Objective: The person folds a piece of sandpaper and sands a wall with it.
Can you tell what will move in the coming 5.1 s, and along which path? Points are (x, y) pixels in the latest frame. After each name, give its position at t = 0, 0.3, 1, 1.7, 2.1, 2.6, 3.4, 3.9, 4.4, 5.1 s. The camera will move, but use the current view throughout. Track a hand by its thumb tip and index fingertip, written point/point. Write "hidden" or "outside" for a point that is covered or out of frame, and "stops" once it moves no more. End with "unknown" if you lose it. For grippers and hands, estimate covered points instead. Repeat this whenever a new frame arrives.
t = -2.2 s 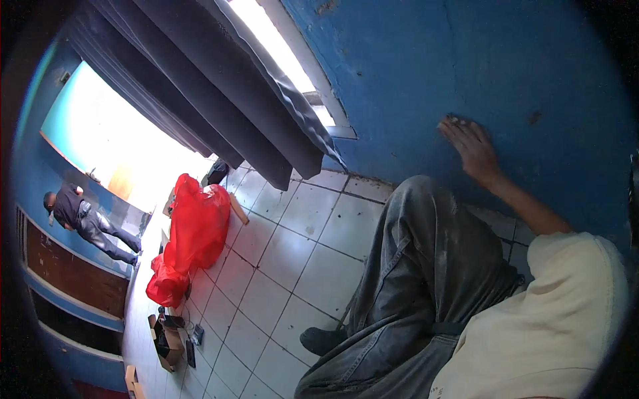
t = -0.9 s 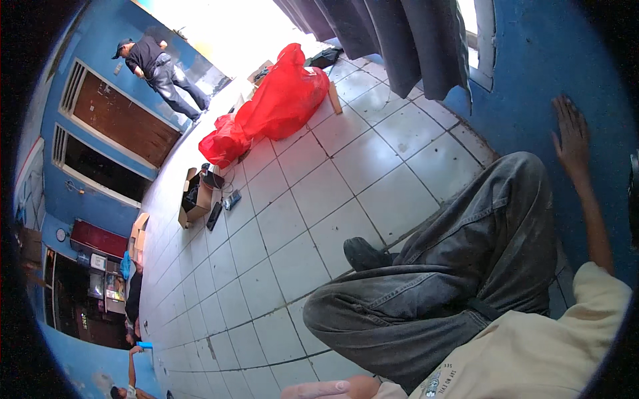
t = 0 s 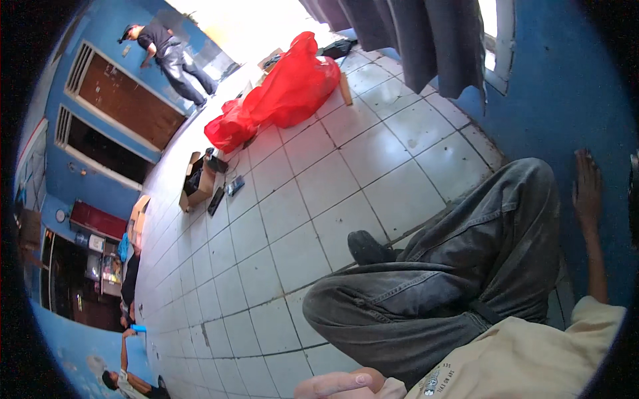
brown sandpaper: (584, 159) (580, 127) (592, 123) (589, 138) hidden hidden (588, 140) (584, 117) (597, 135) hidden
right hand: (582, 175)/(582, 151) (578, 153)/(576, 126) (583, 150)/(585, 118) (578, 161)/(584, 132) unknown

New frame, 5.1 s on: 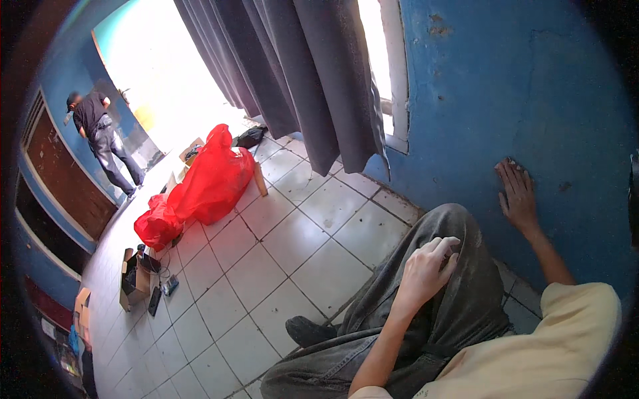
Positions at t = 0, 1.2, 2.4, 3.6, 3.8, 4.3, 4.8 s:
brown sandpaper: hidden (484, 126) (500, 164) (362, 250) (358, 245) (372, 242) (375, 232)
left hand: (454, 255)/(456, 241) (447, 255)/(449, 240) (418, 256)/(416, 236) (327, 239)/(341, 217) (322, 239)/(337, 218) (339, 234)/(348, 223) (358, 242)/(350, 223)

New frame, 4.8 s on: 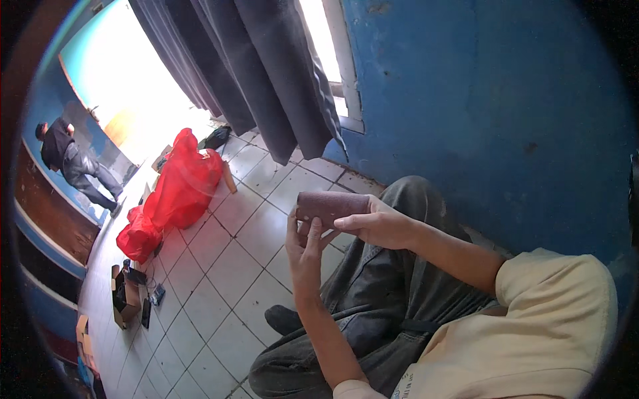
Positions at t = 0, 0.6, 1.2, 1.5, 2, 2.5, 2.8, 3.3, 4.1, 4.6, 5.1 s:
brown sandpaper: (332, 208) (345, 187) (492, 71) (473, 84) (479, 65) (461, 103) (461, 68) (456, 79) (323, 220) (324, 222) (307, 222)
left hand: (318, 220)/(310, 203) (333, 220)/(320, 206) (323, 230)/(316, 213) (325, 233)/(324, 221) (328, 238)/(326, 224) (333, 243)/(331, 230) (335, 247)/(334, 233) (337, 246)/(335, 233) (296, 232)/(293, 224) (302, 231)/(299, 225) (283, 237)/(281, 232)
right hand: (339, 223)/(321, 203) (347, 212)/(331, 184) (484, 94)/(483, 63) (469, 103)/(465, 77) (474, 92)/(475, 61) (451, 129)/(461, 101) (441, 96)/(458, 63) (441, 102)/(453, 72) (320, 205)/(314, 212) (320, 208)/(315, 215) (317, 222)/(311, 221)

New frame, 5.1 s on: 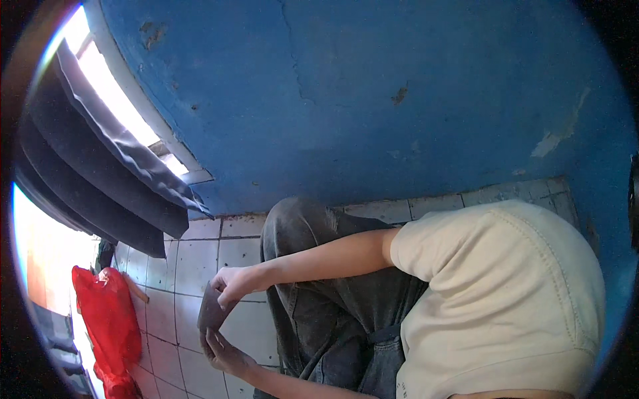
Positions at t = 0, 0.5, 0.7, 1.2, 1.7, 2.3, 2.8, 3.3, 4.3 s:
left hand: (206, 333)/(202, 328) (203, 331)/(198, 327) (205, 327)/(199, 323) (205, 322)/(198, 321) (208, 318)/(199, 320) (203, 324)/(195, 323) (195, 336)/(193, 331) (203, 326)/(195, 328) (203, 332)/(194, 330)
right hand: (220, 305)/(215, 305) (217, 303)/(215, 305) (217, 298)/(215, 300) (217, 294)/(219, 294) (217, 289)/(216, 289) (216, 295)/(213, 290) (215, 294)/(212, 282) (216, 301)/(214, 292) (214, 302)/(211, 300)

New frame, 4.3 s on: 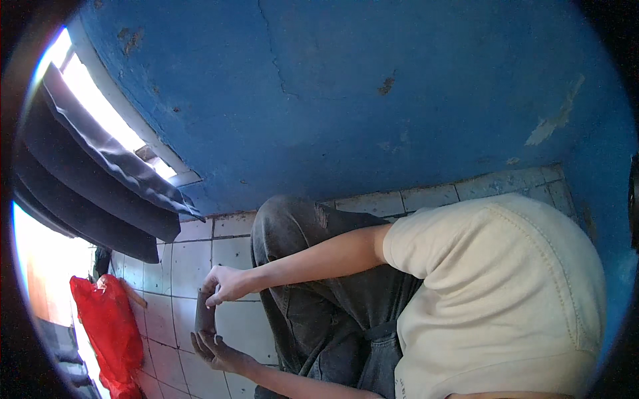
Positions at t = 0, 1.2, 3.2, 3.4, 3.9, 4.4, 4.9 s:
brown sandpaper: (205, 312) (207, 315) (275, 182) (379, 17) (362, 71) (336, 51) (305, 32)
left hand: (201, 335)/(192, 334) (201, 332)/(189, 333) (273, 262)/(253, 253) (276, 264)/(265, 254) (263, 273)/(258, 265) (256, 283)/(251, 274) (254, 287)/(250, 279)
right hand: (210, 305)/(207, 303) (221, 313)/(213, 305) (284, 214)/(252, 197) (350, 52)/(339, 20) (351, 94)/(345, 65) unknown

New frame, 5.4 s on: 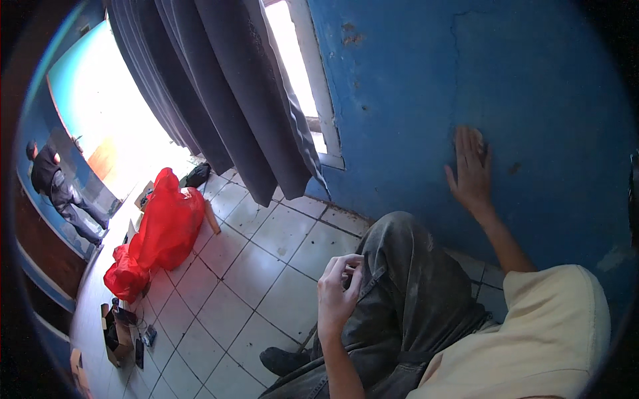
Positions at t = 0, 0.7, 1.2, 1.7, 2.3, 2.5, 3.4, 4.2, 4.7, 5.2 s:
brown sandpaper: (470, 141) (461, 130) (467, 158) (469, 155) (461, 147) (458, 113) (420, 187) (413, 160) (418, 187) (415, 184)
left hand: (358, 267)/(358, 259) (348, 269)/(348, 260) (330, 271)/(331, 263) (330, 270)/(330, 263) (324, 272)/(325, 265) (324, 273)/(325, 266) stops
right hand: (448, 164)/(458, 131) (443, 152)/(450, 120) (448, 170)/(452, 144) (463, 170)/(457, 146) (464, 163)/(454, 140) (464, 138)/(453, 113) (424, 194)/(409, 183) (425, 177)/(404, 163) (424, 197)/(406, 186) (426, 193)/(407, 180)

